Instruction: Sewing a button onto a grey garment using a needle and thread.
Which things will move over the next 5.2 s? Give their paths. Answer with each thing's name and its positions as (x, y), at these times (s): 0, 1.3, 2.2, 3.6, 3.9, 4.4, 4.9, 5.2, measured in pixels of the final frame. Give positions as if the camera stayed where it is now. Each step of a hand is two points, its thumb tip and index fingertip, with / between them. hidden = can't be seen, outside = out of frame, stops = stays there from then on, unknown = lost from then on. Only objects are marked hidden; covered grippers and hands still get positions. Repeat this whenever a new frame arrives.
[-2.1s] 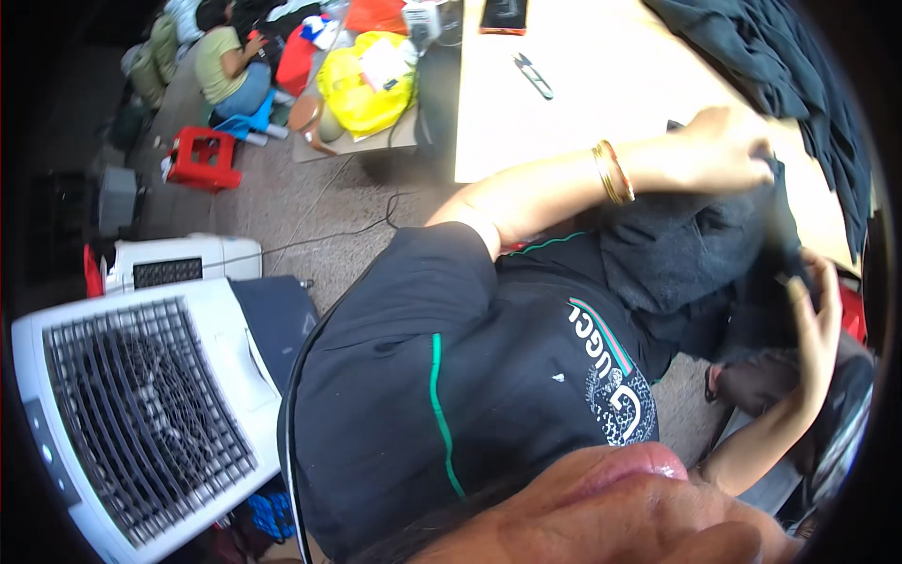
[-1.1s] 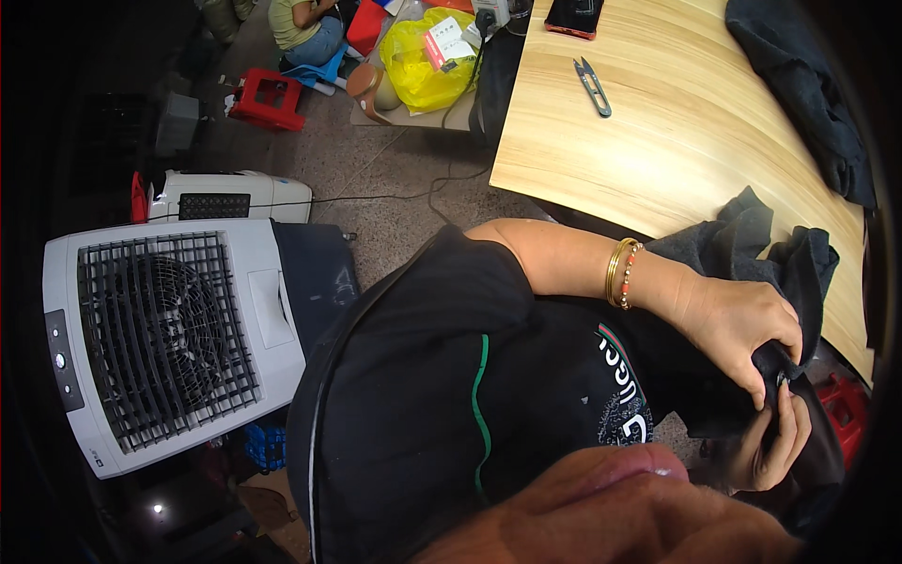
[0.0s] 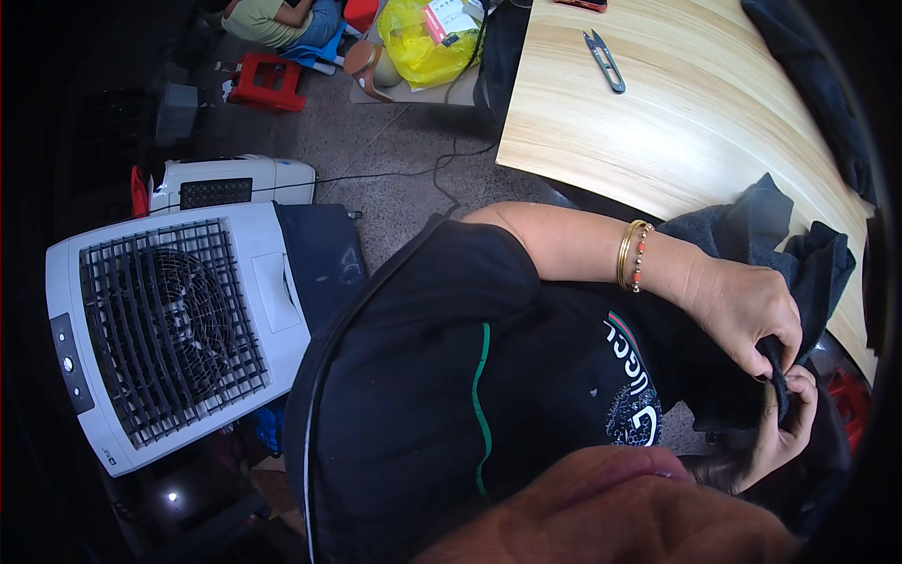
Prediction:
dark grey buttoned garment: (761, 254) (750, 319) (756, 275) (770, 273) (771, 272) (767, 351) (743, 328) (740, 362)
left hand: (759, 374)/(774, 367) (754, 307)/(755, 287) (770, 436)/(785, 409) (749, 405)/(761, 401) (766, 396)/(770, 383) (747, 361)/(752, 342) (752, 334)/(756, 313) (771, 411)/(771, 395)
right hand: (769, 388)/(786, 382) (773, 452)/(794, 446) (780, 428)/(789, 421) (755, 414)/(772, 408) (770, 414)/(793, 400) (784, 453)/(800, 439) (732, 427)/(738, 418) (751, 439)/(762, 426)

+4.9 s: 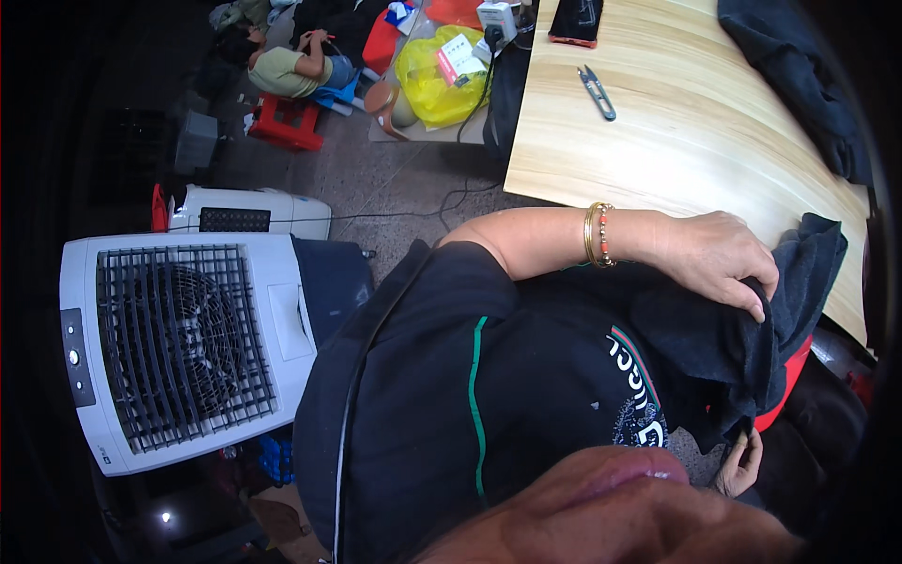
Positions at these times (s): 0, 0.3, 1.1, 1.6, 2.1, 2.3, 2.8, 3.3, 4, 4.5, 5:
dark grey buttoned garment: (747, 331) (746, 363) (794, 297) (795, 296) (794, 303) (794, 303) (789, 309) (791, 306) (780, 341) (755, 325) (789, 322)
sewing needle with thread: hidden hidden hidden hidden (773, 375) (768, 371) hidden hidden (751, 406) hidden hidden
left hand: (752, 325)/(754, 305) (779, 387)/(777, 376) (774, 412)/(779, 387) (766, 391)/(763, 376) (746, 399)/(773, 363) (744, 392)/(767, 360) (736, 380)/(759, 362) (742, 376)/(755, 364) (768, 332)/(779, 329) (722, 265)/(728, 264) (743, 410)/(747, 385)
right hand: (746, 436)/(750, 427) (765, 445)/(776, 431) (750, 418)/(762, 408) (758, 409)/(771, 397) (764, 401)/(784, 386) (757, 397)/(773, 379) (743, 388)/(773, 373) (748, 383)/(767, 386) (757, 417)/(773, 397) (771, 461)/(788, 446) (709, 409)/(722, 396)

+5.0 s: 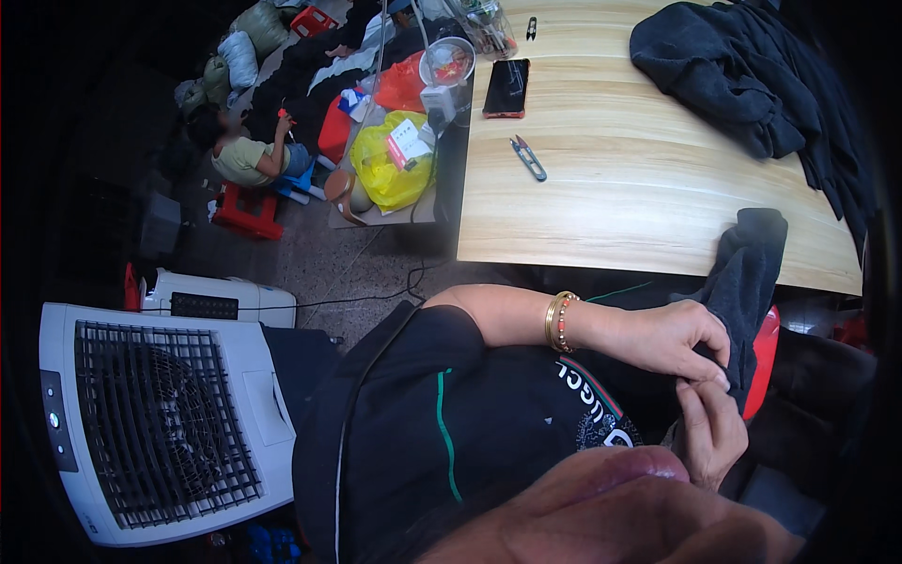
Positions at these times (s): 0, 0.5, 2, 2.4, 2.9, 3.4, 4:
dark grey buttoned garment: (736, 303) (734, 307) (741, 328) (690, 360) (766, 355) outside hidden
left hand: (714, 391)/(713, 370) (711, 354)/(721, 346) (690, 336)/(705, 336) (612, 370)/(629, 383) (571, 116)/(579, 108) (757, 317)/(774, 306) (676, 157)/(680, 138)
right hand: (683, 403)/(690, 385) (710, 385)/(716, 359) (697, 371)/(707, 356) (717, 312)/(751, 311) (837, 437)/(852, 403) unknown

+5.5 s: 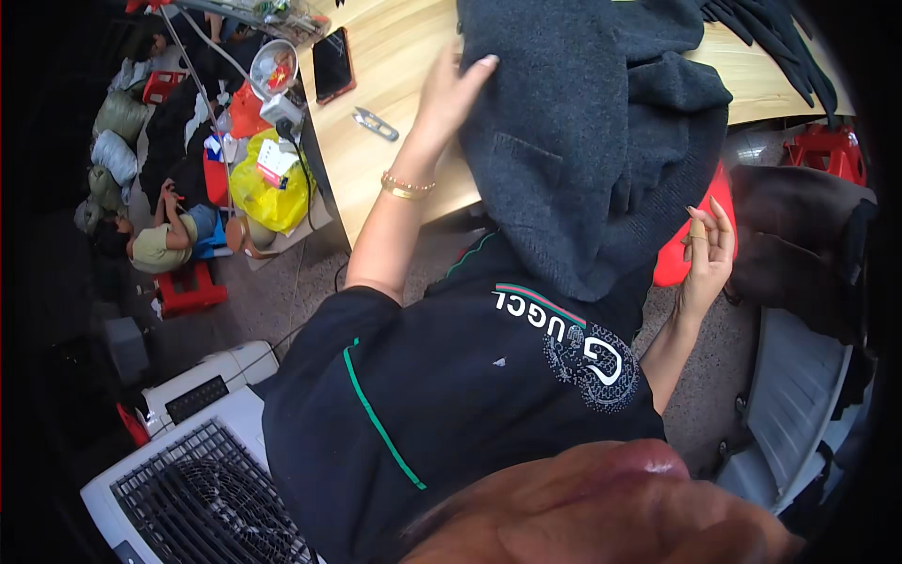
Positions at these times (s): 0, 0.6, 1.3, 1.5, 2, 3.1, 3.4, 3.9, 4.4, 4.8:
dark grey buttoned garment: (592, 134) (636, 129) (598, 123) (594, 128) (611, 137) (611, 137) (611, 137) (596, 176) stops
grey thread snips: (375, 124) (375, 124) (375, 124) (375, 124) (375, 124) (409, 128) (477, 126) (638, 120) (619, 100) (616, 95)
smartphone in red case: (333, 65) (333, 65) (333, 65) (334, 57) (336, 43) (348, 71) (330, 70) stops
sewing needle with thread: (685, 241) (666, 176) (601, 116) hidden hidden hidden hidden (624, 135) (616, 123) (612, 120)
left hand: (494, 61)/(482, 42) (634, 202)/(632, 129) (458, 76)/(459, 68) (350, 55)/(326, 45) (358, 47)/(317, 51) (342, 23)/(320, 22) outside (596, 101)/(575, 74) (584, 103)/(573, 80) (583, 70)/(575, 79)
right hand: (694, 225)/(708, 204) (677, 184)/(687, 152) (614, 113)/(624, 73) (619, 117)/(631, 79) (462, 165)/(439, 132) (442, 123)/(422, 116) (496, 157)/(484, 133) (635, 139)/(649, 115) (629, 126)/(638, 97) (624, 122)/(634, 94)

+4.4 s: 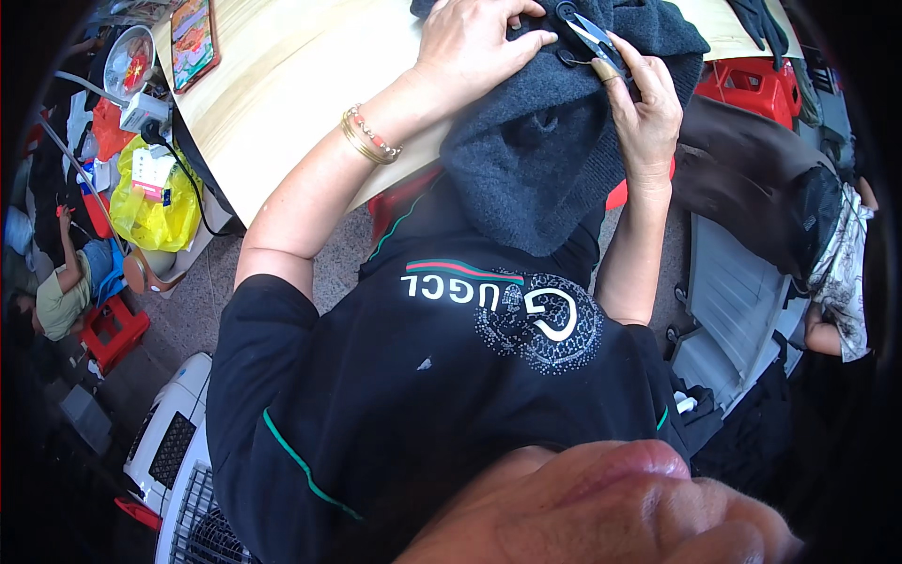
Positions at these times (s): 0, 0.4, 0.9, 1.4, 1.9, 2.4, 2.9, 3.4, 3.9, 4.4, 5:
dark grey buttoned garment: (557, 120) (551, 113) (557, 72) (555, 75) (551, 118) (545, 119) (539, 129) (557, 147) (550, 152) (552, 180) (553, 184)
grey thread snips: (595, 39) (590, 32) (591, 40) (594, 42) (597, 34) (598, 33) (645, 67) (649, 101) (605, 113) (615, 115) hidden
sewing needle with thread: (581, 62) (574, 57) (586, 63) (581, 62) (575, 61) (578, 51) (628, 80) (623, 110) (574, 135) hidden hidden
left hand: (546, 38)/(530, 10) outside/(529, 8) (569, 6)/(568, 16) (573, 6)/(569, 18) outside/(540, 11) outside/(539, 11) (554, 45)/(528, 42) (552, 80)/(542, 66) (485, 103)/(480, 85) (548, 128)/(560, 85) (509, 143)/(525, 138)
right hand: (596, 66)/(611, 36) (589, 60)/(604, 31) (606, 62)/(611, 39) (609, 59)/(614, 37) (591, 61)/(609, 33) (591, 54)/(607, 29) (636, 81)/(644, 61) (634, 111)/(644, 85) (602, 137)/(611, 98) (587, 117)/(584, 101) (648, 90)/(646, 101)

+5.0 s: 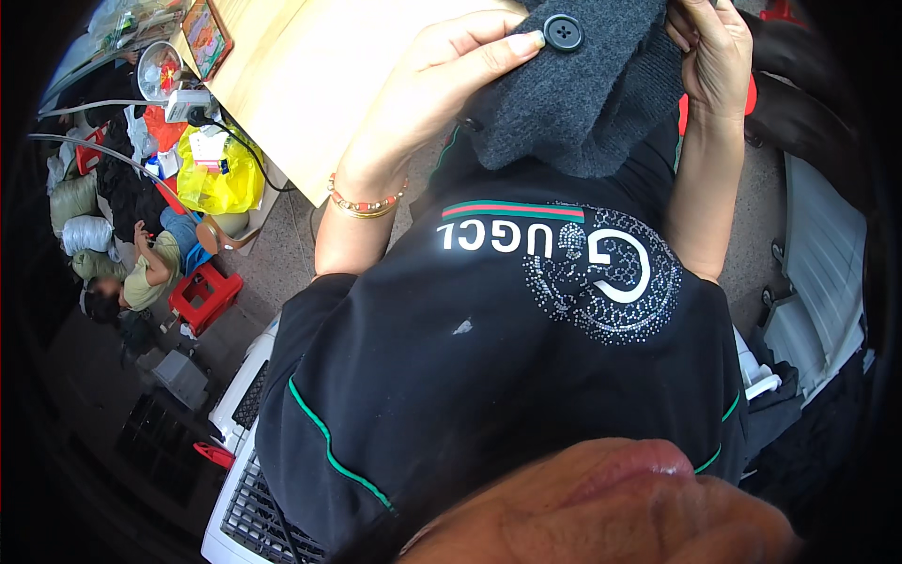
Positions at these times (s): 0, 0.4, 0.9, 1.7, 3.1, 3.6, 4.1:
dark grey buttoned garment: (585, 85) (588, 97) (622, 89) outside outside (702, 13) (691, 34)
grey thread snips: hidden hidden hidden outside (267, 49) stops
left hand: (512, 43)/(537, 38) (504, 63)/(557, 61) (511, 68)/(534, 66) outside unknown

